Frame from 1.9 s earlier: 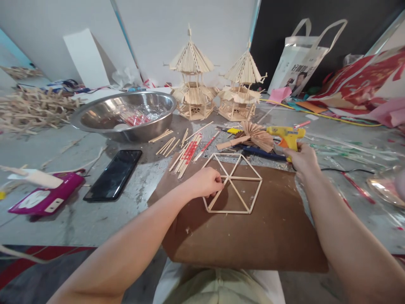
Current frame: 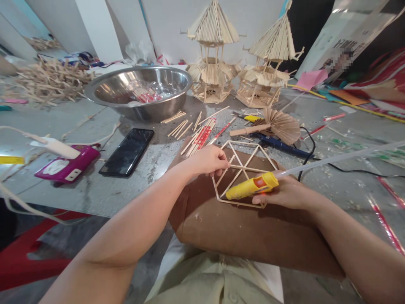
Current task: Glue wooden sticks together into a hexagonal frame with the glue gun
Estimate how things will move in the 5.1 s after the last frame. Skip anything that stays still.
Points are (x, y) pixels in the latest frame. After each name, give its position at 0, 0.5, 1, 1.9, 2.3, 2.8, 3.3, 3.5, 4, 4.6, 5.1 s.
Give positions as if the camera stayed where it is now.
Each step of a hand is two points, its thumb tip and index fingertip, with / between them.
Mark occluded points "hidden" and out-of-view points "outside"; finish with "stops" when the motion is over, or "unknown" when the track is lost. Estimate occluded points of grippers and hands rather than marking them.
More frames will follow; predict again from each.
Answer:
yellow hot glue gun: (255, 186) (257, 184) (277, 162) (277, 163) (277, 162) (282, 158) (282, 157) (282, 157) (282, 157) (282, 157) (313, 139)
short wooden stick: (224, 171) (225, 172) (224, 177) (228, 180) (228, 182) stops
left hand: (229, 167)/(225, 170) (229, 168)/(225, 171) (231, 171)/(225, 175) (232, 174)/(227, 180) (234, 176)/(228, 181) (233, 176)/(228, 182) (235, 177)/(228, 183) stops
right hand: (254, 202)/(247, 195) (257, 199)/(250, 192) (271, 175)/(266, 167) (270, 174)/(264, 166) (271, 176)/(264, 168) (274, 169)/(270, 164) (274, 169)/(269, 163) (274, 169)/(269, 163) (273, 169)/(269, 163) (273, 168)/(271, 163) (310, 133)/(307, 141)

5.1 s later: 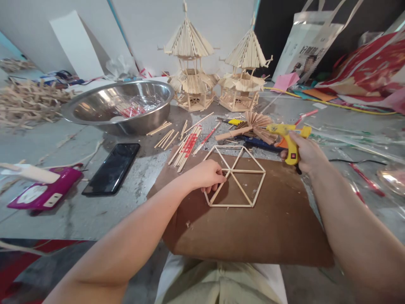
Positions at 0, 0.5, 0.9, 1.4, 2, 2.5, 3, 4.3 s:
right hand: (286, 132)/(286, 139) (290, 137)/(300, 149) (276, 143)/(279, 145) (234, 175)/(227, 174) (233, 177)/(226, 176) (233, 176)/(226, 176) (233, 177)/(226, 176) (241, 167)/(236, 167)

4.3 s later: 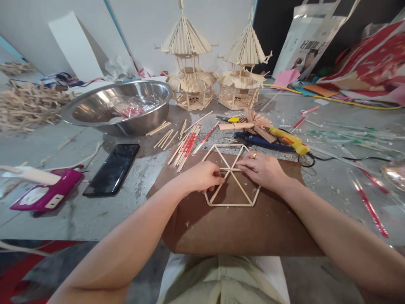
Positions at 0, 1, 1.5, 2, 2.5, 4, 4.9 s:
left hand: (225, 181)/(218, 187) (220, 173)/(227, 174) (220, 173)/(226, 175) (217, 164)/(219, 167) (215, 171)/(213, 172) (167, 144)/(163, 144) (172, 146)/(163, 143)
right hand: (241, 166)/(236, 166) (240, 170)/(237, 171) (239, 170)/(237, 170) (240, 168)/(241, 169) (240, 168)/(240, 169) (245, 165)/(244, 166) (297, 136)/(297, 137)

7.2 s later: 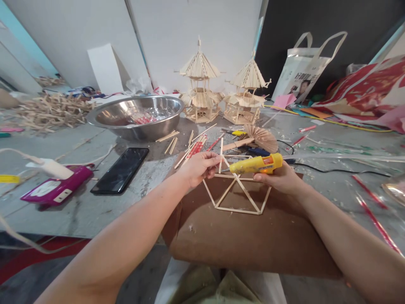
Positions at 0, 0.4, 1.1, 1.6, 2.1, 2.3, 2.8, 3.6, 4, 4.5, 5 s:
yellow hot glue gun: (259, 165) (258, 165) (259, 164) (259, 163) (272, 151) (270, 151) (272, 150) (273, 150) (285, 141) (289, 146) (282, 149)
short wooden stick: (221, 156) (222, 157) (223, 157) (224, 158) (226, 162) (226, 162) (227, 164) (227, 167) (229, 168) (228, 172) (227, 185)
left hand: (225, 159)/(220, 162) (226, 160)/(220, 162) (226, 160)/(220, 164) (226, 162)/(221, 165) (228, 166)/(222, 168) (229, 167)/(223, 169) (230, 169)/(224, 171) (231, 172)/(225, 175) (232, 172)/(226, 176) (231, 176)/(224, 179) (229, 189)/(221, 190)
right hand: (253, 180)/(248, 169) (253, 180)/(248, 170) (253, 179)/(250, 169) (253, 179)/(251, 168) (261, 161)/(266, 164) (260, 162)/(265, 164) (261, 162)/(266, 163) (262, 160)/(268, 161) (274, 147)/(276, 154) (290, 142)/(288, 150) (290, 145)/(292, 156)

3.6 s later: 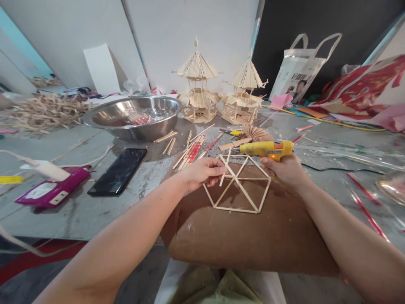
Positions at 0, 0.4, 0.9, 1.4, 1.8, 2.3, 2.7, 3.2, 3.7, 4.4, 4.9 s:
yellow hot glue gun: (270, 149) (282, 140) (285, 146) (279, 149) (280, 149) (284, 151) stops
short wooden stick: (225, 167) (227, 168) (226, 172) (225, 185) (224, 192) stops
left hand: (229, 172)/(223, 174) (230, 172)/(224, 176) (229, 176)/(222, 179) (227, 188)/(220, 190) (224, 191)/(219, 194) stops
right hand: (260, 159)/(266, 161) (271, 146)/(274, 154) (287, 141)/(285, 150) (287, 144)/(290, 155) (288, 143)/(291, 148) (262, 157)/(261, 158) (258, 161)/(257, 162) (249, 173)/(239, 172) (241, 182)/(231, 180) (241, 182)/(231, 181) (246, 174)/(235, 172)

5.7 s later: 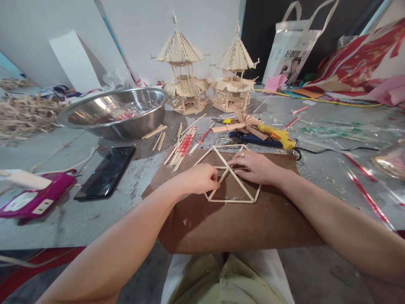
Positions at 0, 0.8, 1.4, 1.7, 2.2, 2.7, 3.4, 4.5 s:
left hand: (217, 186)/(210, 189) (222, 177)/(227, 174) (219, 179)/(225, 178) (219, 179)/(225, 179) (219, 179)/(225, 179) (222, 175)/(228, 180) (220, 176)/(229, 181) (193, 151)/(196, 148)
right hand: (236, 170)/(227, 167) (234, 169)/(229, 168) (234, 169)/(228, 168) (234, 169)/(228, 168) (234, 169)/(228, 168) (234, 169)/(228, 168) (234, 169)/(228, 169) (242, 170)/(236, 166)

